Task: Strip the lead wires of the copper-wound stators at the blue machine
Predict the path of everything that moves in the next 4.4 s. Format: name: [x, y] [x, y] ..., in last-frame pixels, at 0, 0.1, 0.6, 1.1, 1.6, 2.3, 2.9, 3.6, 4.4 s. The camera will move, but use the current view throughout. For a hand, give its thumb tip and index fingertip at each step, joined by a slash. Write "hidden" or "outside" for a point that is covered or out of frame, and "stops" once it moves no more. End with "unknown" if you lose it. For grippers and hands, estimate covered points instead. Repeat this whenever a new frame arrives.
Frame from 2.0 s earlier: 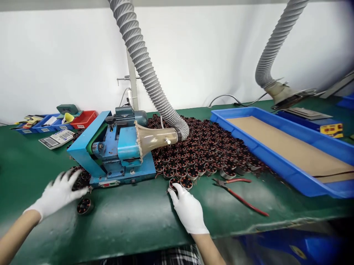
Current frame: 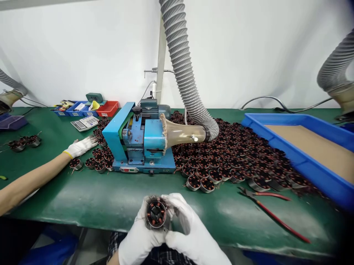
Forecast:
copper-wound stator: [157, 213] [158, 215] [168, 225] [169, 221] [163, 194] [156, 165] [154, 166] [159, 198] [155, 173]
right hand: [165, 226]/[163, 197] [162, 228]/[160, 206] [174, 208]/[171, 205] [176, 195]/[171, 187] [164, 189]/[167, 176] [159, 155]/[155, 155] [158, 156]/[154, 157] [180, 166]/[184, 182] [157, 166]/[154, 163]

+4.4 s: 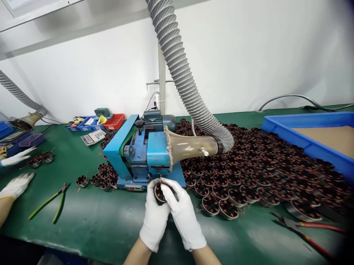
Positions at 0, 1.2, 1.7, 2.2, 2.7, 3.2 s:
copper-wound stator: [161, 193] [158, 178] [163, 219] [176, 231] [162, 194] [159, 175]
left hand: [167, 196]/[159, 181] [168, 180]/[161, 172] [183, 236]/[173, 202] [186, 241]/[177, 209] [170, 203]/[163, 183] [168, 181]/[162, 170]
right hand: [162, 188]/[158, 182] [164, 172]/[159, 172] [190, 200]/[183, 191] [183, 205]/[181, 203] [168, 192]/[163, 185] [166, 172]/[160, 171]

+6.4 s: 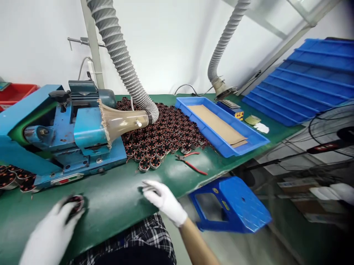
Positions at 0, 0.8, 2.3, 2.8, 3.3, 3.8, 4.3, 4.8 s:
copper-wound stator: [75, 205] [101, 210] [86, 159] [80, 172] [72, 189] [67, 192] [86, 169] [94, 155]
left hand: [75, 207]/[78, 206] [117, 216]/[113, 185] [101, 158]/[98, 152] unknown
right hand: [147, 192]/[142, 182] [119, 197]/[116, 175] [102, 155]/[100, 154] [56, 156]/[51, 148] [78, 168]/[78, 154] [92, 175]/[94, 174] [91, 177]/[95, 161] [102, 151]/[98, 152]

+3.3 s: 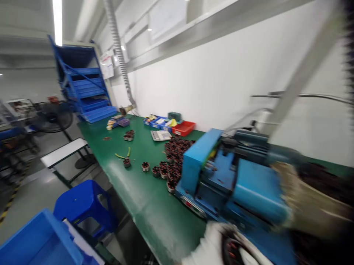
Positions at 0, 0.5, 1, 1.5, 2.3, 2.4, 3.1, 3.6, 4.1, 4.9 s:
copper-wound stator: [235, 249] [239, 258] [248, 250] [250, 235] [244, 231] [249, 235] outside [246, 245] [250, 233] [184, 219]
left hand: outside/[240, 232] outside/[244, 244] [257, 264]/[244, 231] [257, 242]/[254, 223] [260, 241]/[252, 222] [263, 249]/[252, 228] outside [252, 254]/[243, 227] [256, 241]/[253, 222] [197, 241]/[190, 220]
right hand: [232, 224]/[229, 206] [256, 258]/[258, 258] [239, 249]/[248, 234] [258, 229]/[248, 222] [257, 227]/[245, 220] [260, 236]/[247, 228] outside [257, 245]/[250, 231] [263, 232]/[252, 221] outside

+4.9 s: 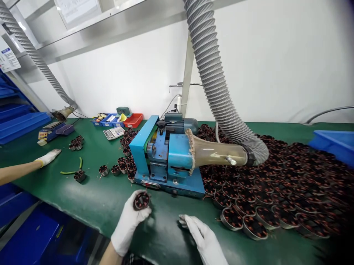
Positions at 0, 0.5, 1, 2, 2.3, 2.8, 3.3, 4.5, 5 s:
copper-wound stator: [142, 201] [105, 174] [85, 159] stops
copper-wound stator: [103, 170] [103, 170] [103, 171] [179, 234] [199, 247] [182, 195] [180, 183] [182, 228] [203, 252]

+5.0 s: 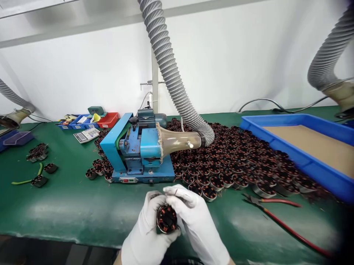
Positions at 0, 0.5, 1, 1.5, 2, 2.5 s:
copper-wound stator: [166, 219] [155, 186] [153, 171] [154, 204] [158, 201] [153, 171]
left hand: [169, 229]/[169, 202] [156, 184]/[153, 174] [158, 171]/[155, 163] [160, 211]/[155, 193] [164, 205]/[157, 188] [158, 172]/[154, 164]
right hand: [167, 197]/[166, 192] [154, 180]/[152, 176] [155, 164]/[151, 164] [165, 179]/[171, 194] [172, 169]/[169, 166] [155, 165]/[152, 163]

